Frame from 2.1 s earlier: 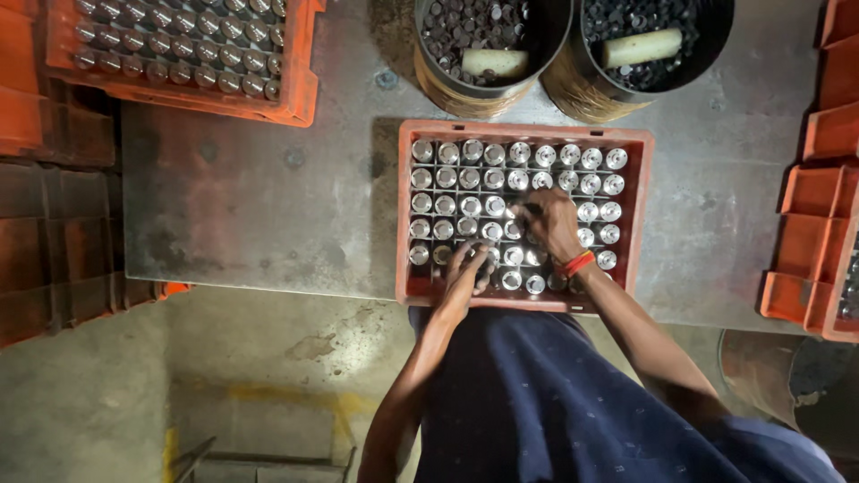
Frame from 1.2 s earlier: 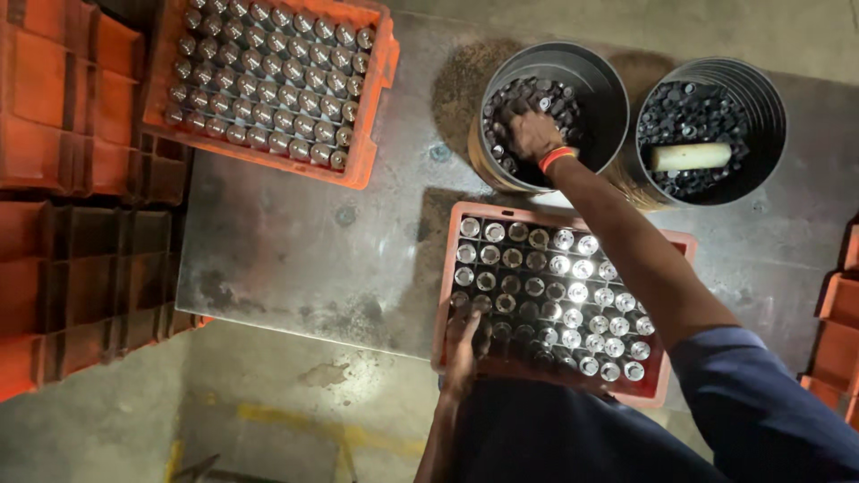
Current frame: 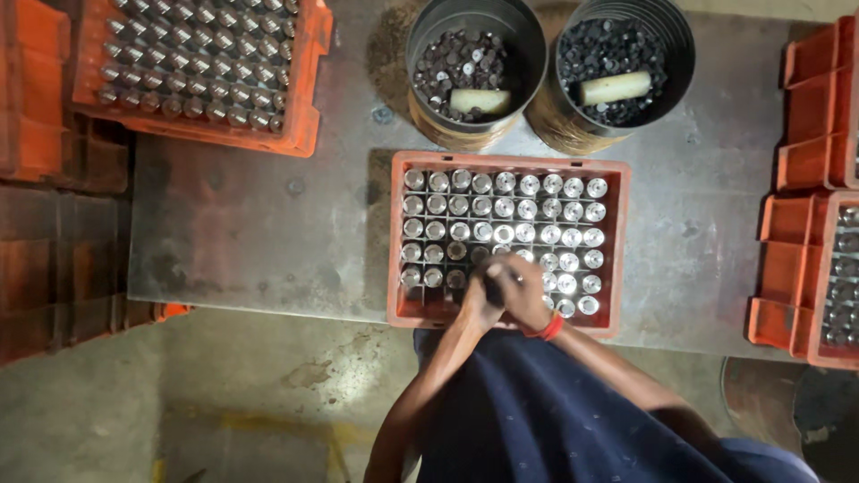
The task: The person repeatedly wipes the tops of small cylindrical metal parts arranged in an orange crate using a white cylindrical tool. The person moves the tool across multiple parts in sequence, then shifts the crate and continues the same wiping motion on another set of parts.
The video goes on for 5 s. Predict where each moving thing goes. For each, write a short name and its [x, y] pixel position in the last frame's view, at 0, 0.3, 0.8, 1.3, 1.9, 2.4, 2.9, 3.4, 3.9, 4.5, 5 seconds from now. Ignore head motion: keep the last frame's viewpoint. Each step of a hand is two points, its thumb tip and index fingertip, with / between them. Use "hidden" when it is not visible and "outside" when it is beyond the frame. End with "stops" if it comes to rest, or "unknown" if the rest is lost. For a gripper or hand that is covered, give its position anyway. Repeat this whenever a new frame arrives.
handful of small dark caps: [494, 286] [473, 281] [484, 267] [471, 268] [492, 283] [499, 288] [506, 289] [488, 291] [501, 291] [507, 283] [497, 284]
left hand: [488, 257]/[507, 253] [456, 253]/[467, 262] [481, 243]/[477, 238] [459, 239]/[468, 246] [483, 253]/[493, 259] [497, 262]/[507, 264] [495, 262]/[508, 270] [479, 267]/[491, 262] [502, 267]/[510, 266] [510, 257]/[515, 250] [489, 258]/[499, 257]
right hand: [492, 263]/[494, 257] [517, 208]/[523, 198] [493, 241]/[489, 230] [503, 174]/[512, 169] [529, 266]/[529, 257] [526, 267]/[526, 260] [510, 295]/[516, 280] [523, 255]/[528, 246] [530, 260]/[530, 249] [522, 259]/[514, 245] [532, 197]/[539, 192]

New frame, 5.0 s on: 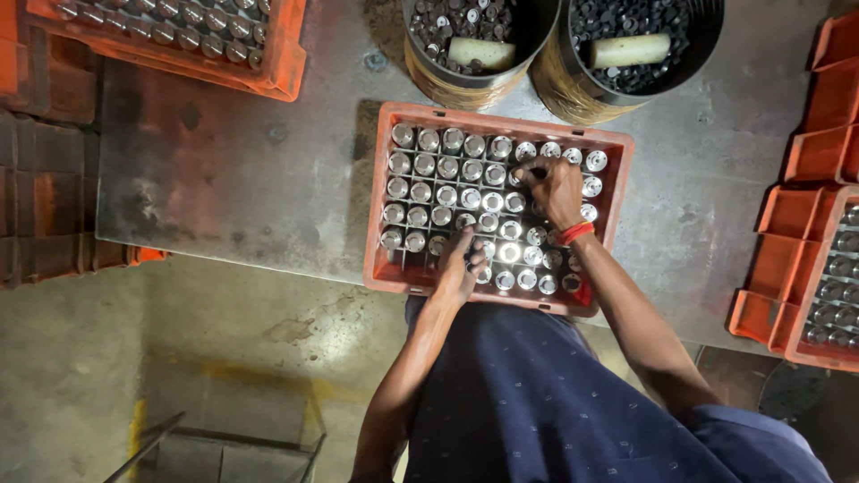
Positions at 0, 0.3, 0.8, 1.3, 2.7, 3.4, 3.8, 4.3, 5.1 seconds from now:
handful of small dark caps: [474, 258] [485, 243] [476, 264] [497, 276] [511, 284] [526, 283] [510, 273] [486, 264] [492, 264]
left hand: [468, 231]/[479, 230] [492, 224]/[491, 219] [465, 236]/[475, 237] [486, 246]/[500, 254] [501, 264]/[509, 263] [518, 261]/[524, 258] [513, 248]/[521, 242] [486, 243]/[491, 243] [491, 239]/[502, 242]
right hand: [519, 170]/[527, 166] [500, 239]/[494, 218] [520, 144]/[530, 137] [534, 254]/[534, 242] [549, 260]/[554, 251] [575, 267]/[578, 258] [564, 255]/[567, 243] [530, 239]/[540, 234] [551, 236]/[561, 229]

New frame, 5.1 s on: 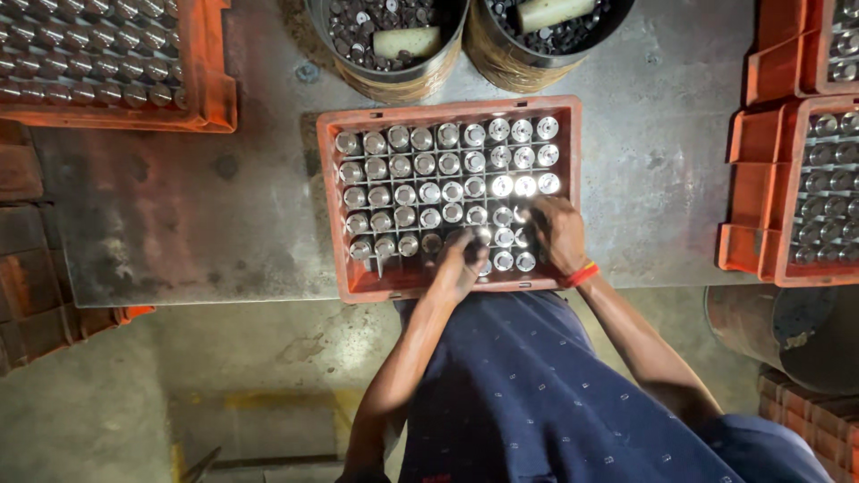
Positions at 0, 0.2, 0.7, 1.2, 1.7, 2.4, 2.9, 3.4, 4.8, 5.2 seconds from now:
handful of small dark caps: [474, 251] [474, 251] [476, 243] [480, 231] [456, 244] [423, 243] [440, 217] [469, 239] [456, 222] [471, 233]
left hand: [467, 227]/[479, 227] [468, 223]/[483, 224] [474, 225]/[475, 220] [487, 220]/[484, 207] [457, 227]/[460, 222] [415, 222]/[423, 221] [415, 203]/[429, 192] [461, 213]/[471, 216] [460, 199]/[463, 196] [461, 208]/[476, 208]
right hand: [524, 212]/[533, 204] [523, 205]/[525, 196] [549, 215]/[553, 205] [495, 229]/[493, 222] [499, 187]/[504, 184] [338, 38]/[338, 17] [403, 127]/[405, 138] [504, 171]/[509, 160] [497, 157]/[498, 145] [530, 195]/[533, 186]

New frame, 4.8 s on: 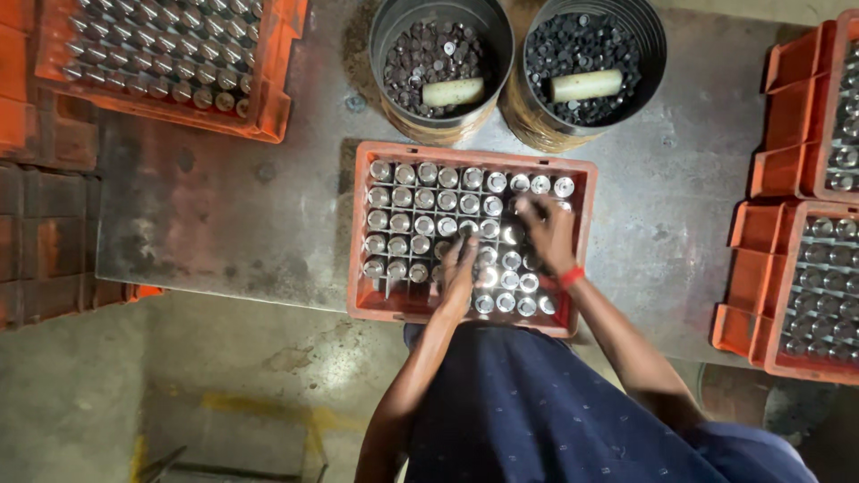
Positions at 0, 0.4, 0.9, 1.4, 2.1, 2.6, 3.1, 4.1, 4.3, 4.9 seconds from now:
handful of small dark caps: [470, 260] [482, 273] [495, 263] [488, 270] [488, 264] [508, 253] [500, 266] [495, 258] [499, 249] [470, 275]
left hand: [477, 240]/[480, 237] [476, 248]/[490, 251] [501, 246]/[502, 247] [485, 243]/[493, 245] [479, 238]/[488, 237] [515, 242]/[522, 240] [497, 247]/[499, 250] [509, 246]/[504, 230] [510, 244]/[502, 229] [469, 254]/[471, 251]
right hand: [517, 207]/[519, 196] [543, 247]/[547, 240] [524, 249]/[519, 239] [535, 208]/[537, 202] [541, 188]/[542, 182] [530, 248]/[526, 238] [555, 229]/[562, 221] [559, 210]/[560, 207] [522, 248]/[521, 241] [568, 179]/[575, 177]

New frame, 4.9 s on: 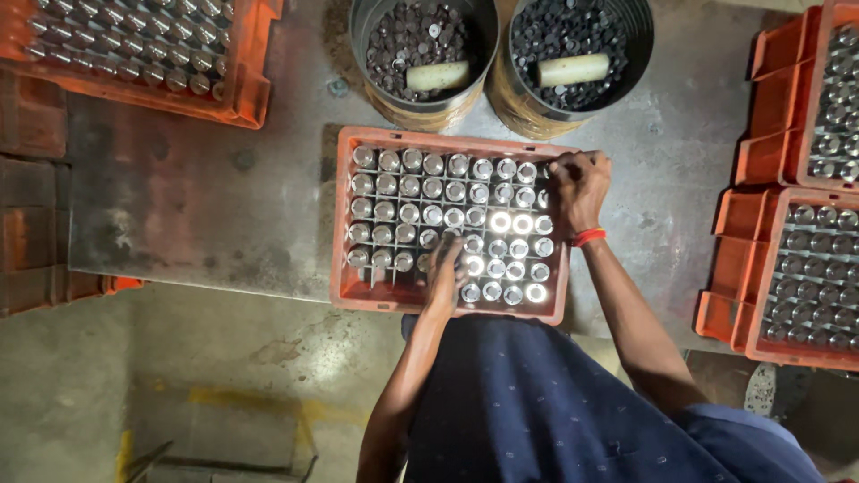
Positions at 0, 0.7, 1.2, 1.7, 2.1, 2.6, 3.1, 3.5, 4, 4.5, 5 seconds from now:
white cylindrical tool: [438, 76] [438, 76] [441, 68] [516, 220] [577, 286] [585, 280] [599, 221] [570, 191] [566, 154] [539, 156] [558, 171]
handful of small dark caps: [458, 264] [466, 88] hidden hidden hidden hidden hidden hidden hidden hidden hidden
left hand: [457, 243]/[459, 240] [349, 261]/[348, 249] [305, 282]/[303, 273] [372, 234]/[345, 231] [327, 247]/[316, 247] [317, 244]/[312, 247] [319, 244]/[316, 249] [318, 244]/[316, 249] [320, 244]/[316, 249] stops
right hand: [556, 166]/[563, 164] [507, 59]/[472, 55] [448, 91]/[445, 57] [546, 214]/[533, 192] [567, 287]/[596, 257] [579, 281]/[604, 269] [586, 220]/[622, 199] [549, 194]/[565, 168] [565, 147]/[588, 123] [522, 157]/[544, 124] [548, 170]/[576, 143]

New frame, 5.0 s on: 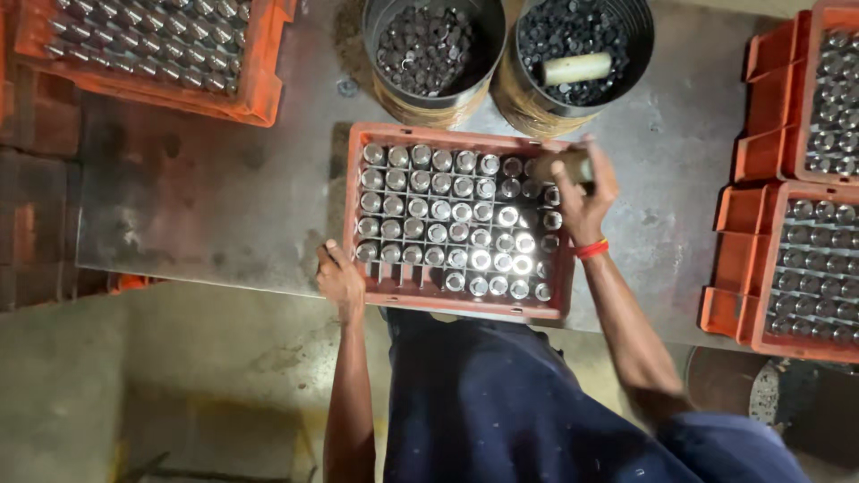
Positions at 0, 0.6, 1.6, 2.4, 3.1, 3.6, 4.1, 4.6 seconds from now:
white cylindrical tool: [564, 166] [551, 189] [548, 254] [551, 289] [504, 253] [483, 275] [476, 228] [483, 208]
left hand: [330, 241]/[330, 248] [336, 241]/[337, 249] [337, 240]/[334, 247] [339, 241]/[335, 247] [349, 239]/[344, 243] [355, 240]/[348, 242] stops
right hand: [553, 166]/[580, 139] [544, 188]/[570, 167] [544, 256]/[570, 236] [543, 292]/[569, 279] [494, 257]/[511, 236] [468, 290]/[471, 271] [467, 242]/[471, 214] [473, 217]/[479, 189]

